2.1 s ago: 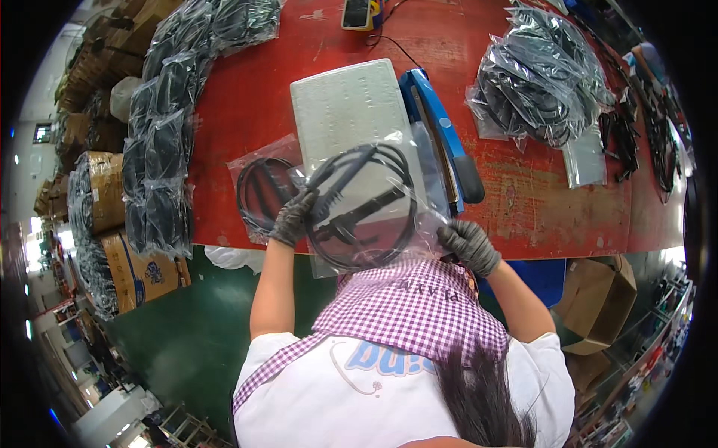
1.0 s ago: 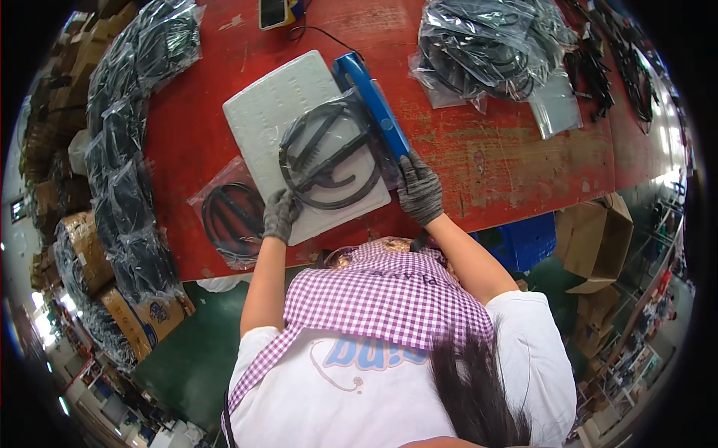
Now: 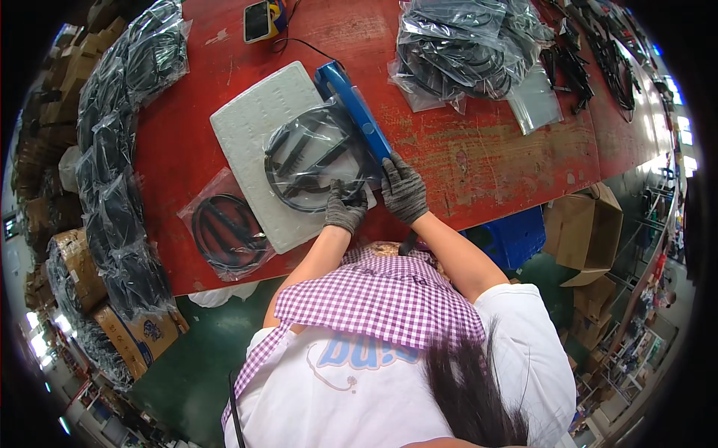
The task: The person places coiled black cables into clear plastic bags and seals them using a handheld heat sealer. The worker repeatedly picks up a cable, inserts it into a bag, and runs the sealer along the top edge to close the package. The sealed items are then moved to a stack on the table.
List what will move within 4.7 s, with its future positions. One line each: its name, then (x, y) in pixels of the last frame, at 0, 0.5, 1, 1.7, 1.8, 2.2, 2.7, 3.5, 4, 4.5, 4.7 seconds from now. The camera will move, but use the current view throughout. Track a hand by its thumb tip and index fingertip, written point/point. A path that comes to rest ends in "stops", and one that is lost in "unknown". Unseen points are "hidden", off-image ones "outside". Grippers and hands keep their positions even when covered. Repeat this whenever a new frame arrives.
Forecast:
blue heat sealer: (357, 116) (365, 130) stops
bagged coiled black cable: (316, 159) (289, 176) (241, 248) (233, 230) (233, 230) (229, 229) (224, 233) stops
bagged coiled black cable: hidden hidden (459, 52) (454, 133) (450, 140) (445, 137) (497, 88) (342, 201) (329, 165) (322, 159) (320, 154)
bagged coiled black cable: hidden hidden hidden (454, 138) (450, 145) (445, 144) (438, 152) stops
left hand: (334, 180)/(341, 182) (280, 204)/(281, 207) (225, 271)/(221, 274) (207, 245)/(199, 249) (206, 250)/(203, 253) (223, 223)/(210, 218) (297, 200)/(305, 193) (286, 190)/(293, 189) (272, 182)/(266, 184) (296, 187)/(299, 183) (294, 186)/(296, 182)
right hand: (388, 180)/(389, 161) (462, 65)/(464, 55) (486, 18)/(487, 26) (472, 191)/(479, 188) (478, 188)/(488, 184) (473, 181)/(458, 190) (439, 81)/(434, 69) (405, 227)/(412, 231) (400, 144)/(403, 147) (370, 130)/(366, 135) (372, 144)/(375, 140)

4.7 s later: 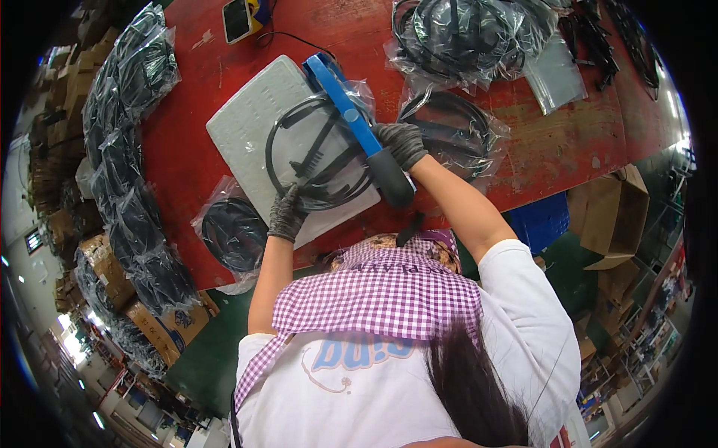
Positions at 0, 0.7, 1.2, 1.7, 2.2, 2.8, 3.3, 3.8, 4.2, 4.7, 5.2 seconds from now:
blue heat sealer: (356, 125) (356, 125) (350, 113) (351, 115) (349, 121) (350, 120) (347, 140) stops
bagged coiled black cable: (319, 152) (316, 152) (312, 156) (310, 156) (311, 156) (308, 157) (307, 158) (232, 229) (238, 229) (234, 240) (234, 233)
bagged coiled black cable: (447, 137) (447, 137) (447, 137) (447, 137) (447, 137) (447, 137) (447, 137) (467, 122) (466, 123) (455, 106) (376, 158)
left hand: (296, 186)/(299, 181) (288, 189)/(290, 187) (289, 191)/(289, 189) (287, 190)/(288, 186) (294, 186)/(295, 184) (291, 186)/(293, 186) (292, 189)/(293, 186) (233, 264)/(231, 258) (260, 241)/(260, 238) (263, 238)/(267, 229) (282, 220)/(319, 223)
right hand: (372, 137)/(376, 132) (365, 66)/(373, 70) (384, 179)/(385, 152) (387, 178)/(385, 154) (385, 178)/(383, 156) (386, 179)/(385, 156) (451, 127)/(445, 118) (494, 172)/(494, 181) (486, 173)/(485, 177) (500, 120)/(496, 134) (434, 212)/(418, 191)

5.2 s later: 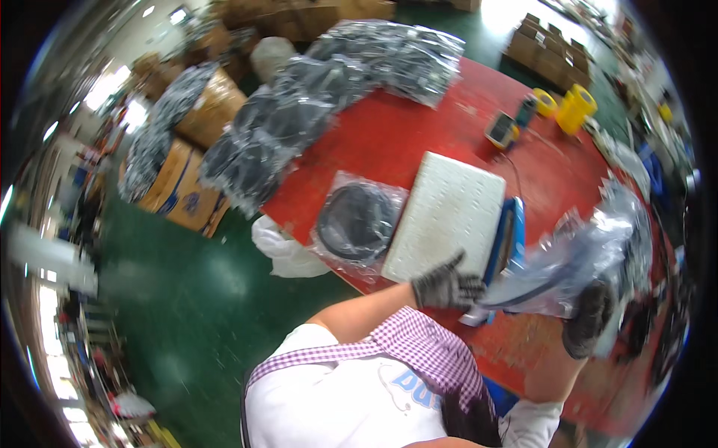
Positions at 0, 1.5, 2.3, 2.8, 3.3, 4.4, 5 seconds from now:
bagged coiled black cable: (555, 269) (457, 242) (462, 239) (458, 238) (442, 223) (382, 212) (367, 219)
bagged coiled black cable: hidden hidden hidden hidden hidden (589, 278) (603, 216)
left hand: (458, 252)/(477, 276) (436, 209)/(435, 211) (436, 264)/(440, 269) (448, 262)/(452, 265) (422, 236)/(421, 235) (396, 237)/(397, 228) (445, 238)/(446, 235)
right hand: (589, 287)/(585, 280) (496, 294)/(512, 278) (488, 299)/(503, 286) (489, 299)/(502, 286) (505, 296)/(516, 281) (602, 282)/(599, 291) (597, 230)/(599, 219)

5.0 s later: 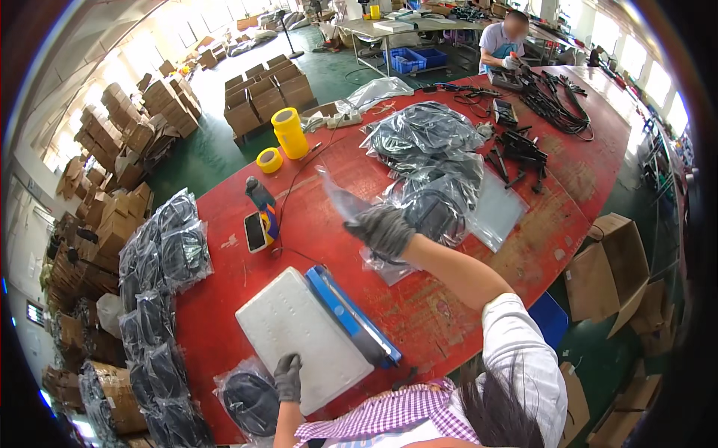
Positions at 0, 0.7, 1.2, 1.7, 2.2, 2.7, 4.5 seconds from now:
bagged coiled black cable: (353, 207) (337, 390) (330, 342) (322, 339) (328, 337) (315, 346) (255, 400)
left hand: (296, 361)/(296, 357) (304, 393)/(310, 387) (294, 341)/(297, 341) (286, 343)/(287, 344) (309, 369)/(311, 366) (307, 377)/(309, 370) (280, 423)/(288, 422)
right hand: (362, 224)/(354, 215) (389, 383)/(399, 385) (397, 336)/(402, 341) (372, 349)/(366, 331) (378, 350)/(375, 336) (372, 352)/(367, 337) (282, 385)/(292, 380)

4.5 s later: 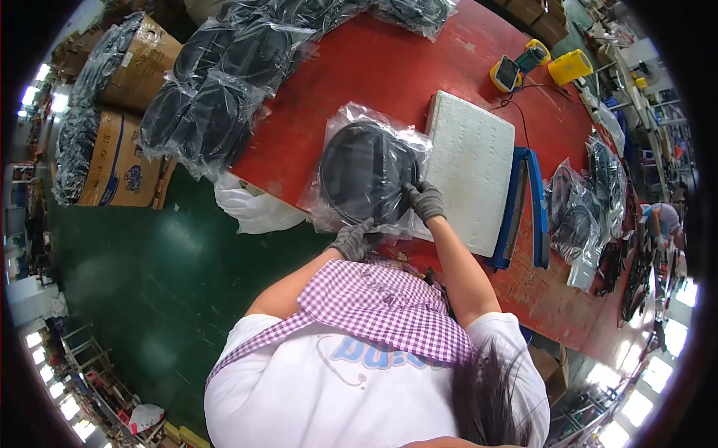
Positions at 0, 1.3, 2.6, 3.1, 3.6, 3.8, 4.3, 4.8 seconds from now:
stack of bagged cables: (368, 174) (373, 28) stops
bagged coiled black cable: (368, 171) (373, 26) stops
bagged coiled black cable: (577, 230) (577, 230) (577, 230) (567, 234) (579, 243) (595, 240) (594, 296) (508, 252)
left hand: (370, 218)/(374, 223) (356, 51)/(360, 52) (436, 245)/(438, 230) (436, 237)/(434, 225) (458, 241)/(455, 225) (460, 239)/(455, 225) (511, 244)/(519, 249) (455, 219)/(453, 215)
right hand: (406, 185)/(414, 190) (403, 186)/(401, 188) (559, 270)/(553, 270) (565, 247)/(560, 243) (577, 267)/(575, 272) (605, 239)/(601, 243) (621, 263)/(612, 260) (501, 292)/(499, 294)

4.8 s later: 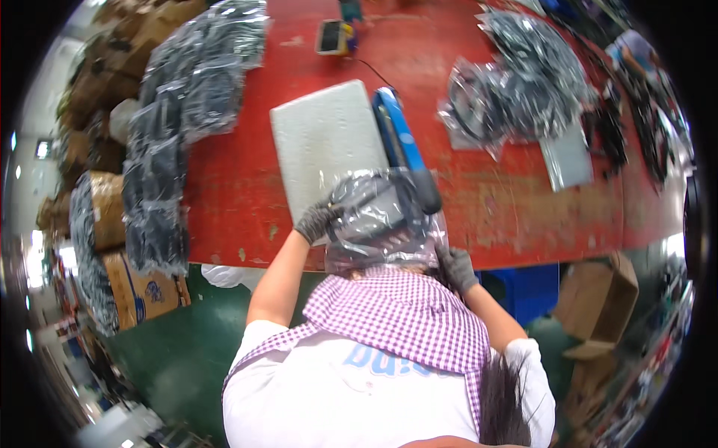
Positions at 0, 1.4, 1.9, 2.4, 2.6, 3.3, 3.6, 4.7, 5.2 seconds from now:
bagged coiled black cable: (379, 220) (351, 172) (353, 161) (352, 161) (354, 162) (266, 191) (248, 216) (257, 210) (257, 210)
bagged coiled black cable: hidden hidden hidden hidden hidden hidden (530, 106) (514, 126) (501, 147)
left hand: (340, 209)/(342, 204) (322, 204)/(334, 202) (332, 186)/(331, 186) (328, 178)/(329, 178) (332, 170)/(333, 173) (262, 224)/(268, 216) (257, 242)/(260, 238) (331, 233)/(314, 211) (338, 231)/(322, 208)
right hand: (435, 255)/(440, 256) (413, 205)/(415, 183) (416, 203)/(417, 183) (418, 201)/(418, 180) (419, 200)/(419, 181) (480, 202)/(476, 200) (484, 193)/(478, 195) (493, 148)/(482, 152) (528, 172)/(529, 183)

